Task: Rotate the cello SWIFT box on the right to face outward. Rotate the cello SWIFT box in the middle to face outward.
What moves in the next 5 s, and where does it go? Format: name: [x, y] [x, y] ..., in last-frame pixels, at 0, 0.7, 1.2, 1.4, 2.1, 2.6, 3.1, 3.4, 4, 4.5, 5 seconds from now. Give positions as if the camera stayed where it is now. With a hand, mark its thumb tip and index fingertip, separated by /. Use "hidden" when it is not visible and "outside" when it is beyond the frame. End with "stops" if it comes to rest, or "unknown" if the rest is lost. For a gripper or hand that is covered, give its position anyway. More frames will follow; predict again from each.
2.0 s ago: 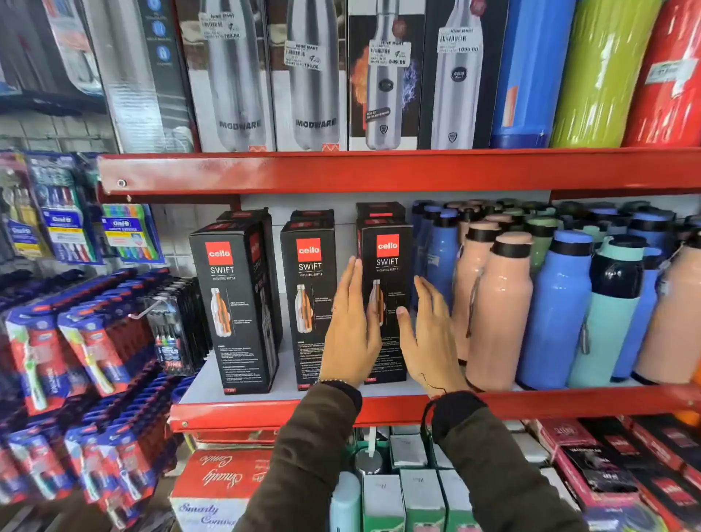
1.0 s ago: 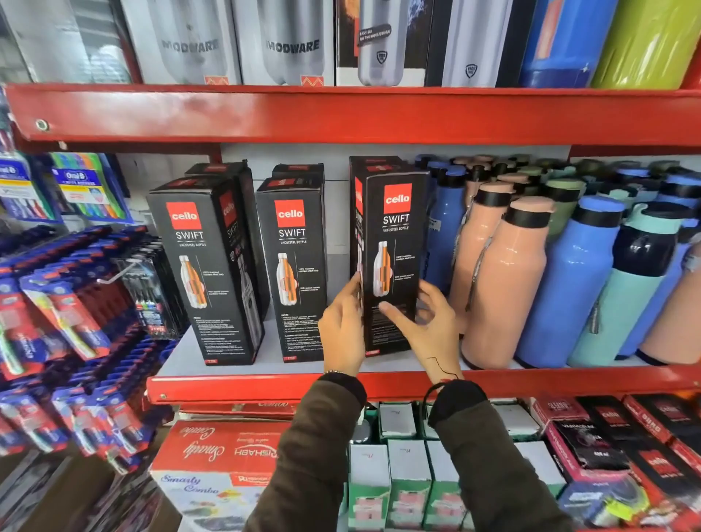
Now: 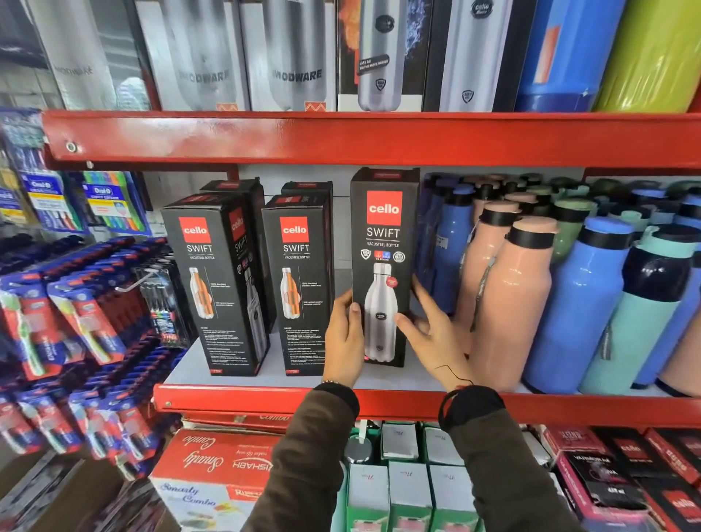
left hand: [354, 306]/[357, 293] [356, 320]/[355, 305] [355, 320]/[353, 302] [358, 321]/[349, 298] [261, 315]/[283, 297] [241, 314]/[272, 301] [265, 317]/[270, 302] [266, 319]/[265, 298] [276, 327]/[276, 304] [261, 324]/[264, 305] [192, 315]/[180, 294]
right hand: [395, 318]/[408, 277] [396, 327]/[405, 287] [395, 326]/[406, 294] [403, 321]/[413, 298] [322, 333]/[330, 309] [277, 332]/[317, 298] [290, 337]/[335, 292] [301, 334]/[320, 294] [317, 332]/[330, 302] [321, 330]/[326, 310] [247, 328]/[259, 304]

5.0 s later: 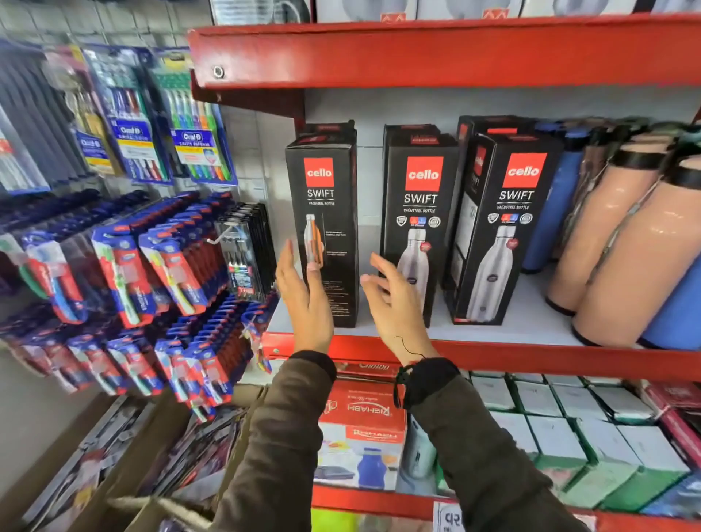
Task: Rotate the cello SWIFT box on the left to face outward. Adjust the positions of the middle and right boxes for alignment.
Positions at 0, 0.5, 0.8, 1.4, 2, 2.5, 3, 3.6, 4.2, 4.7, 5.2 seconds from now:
black cello SWIFT bottle box: [417, 230] [417, 230] [417, 230] [417, 230] [417, 230] [417, 230] [417, 230] [417, 230] [413, 237] [414, 245] [415, 246]
black cello SWIFT bottle box: [325, 233] [327, 226] [325, 225] [318, 233] [322, 233] [318, 240] stops
left hand: [310, 264]/[292, 244] [272, 259]/[300, 250] [276, 260]/[296, 254] [287, 264]/[290, 249] [295, 264]/[304, 254] [292, 277]/[300, 267] [291, 284]/[297, 275] [382, 281]/[379, 251] [379, 285]/[379, 269] [376, 298]/[373, 282] [383, 306]/[372, 283]
right hand: [365, 278]/[371, 255] [318, 292]/[345, 252] [311, 284]/[344, 248] [323, 288]/[354, 244] [339, 276]/[345, 254] [340, 284]/[346, 265] [341, 291]/[347, 272] [434, 286]/[445, 264] [428, 286]/[433, 272] [430, 299]/[430, 283] [450, 300]/[453, 282]

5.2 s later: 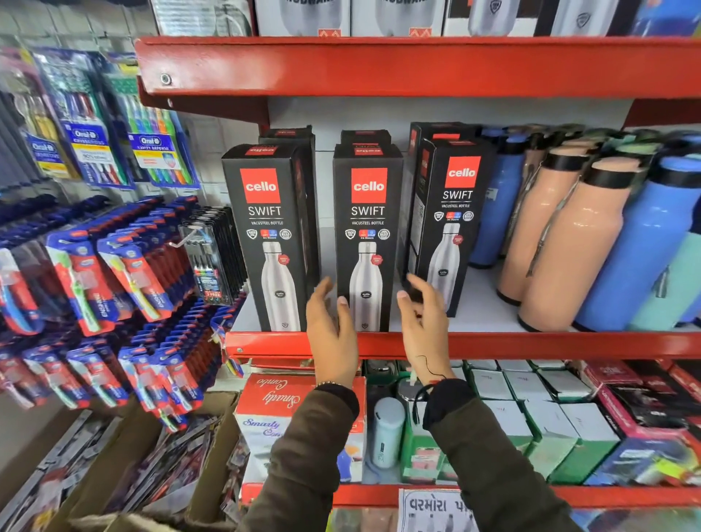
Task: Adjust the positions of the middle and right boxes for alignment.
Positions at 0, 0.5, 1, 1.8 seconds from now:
black cello SWIFT bottle box: [449, 228] [449, 228] [442, 232] [453, 245]
left hand: [339, 300]/[329, 279] [444, 276]/[426, 243] [418, 267]/[413, 259] [428, 284]/[419, 275]
right hand: [402, 293]/[406, 276] [462, 268]/[479, 252] [459, 270]/[455, 257] [478, 289]/[472, 274]

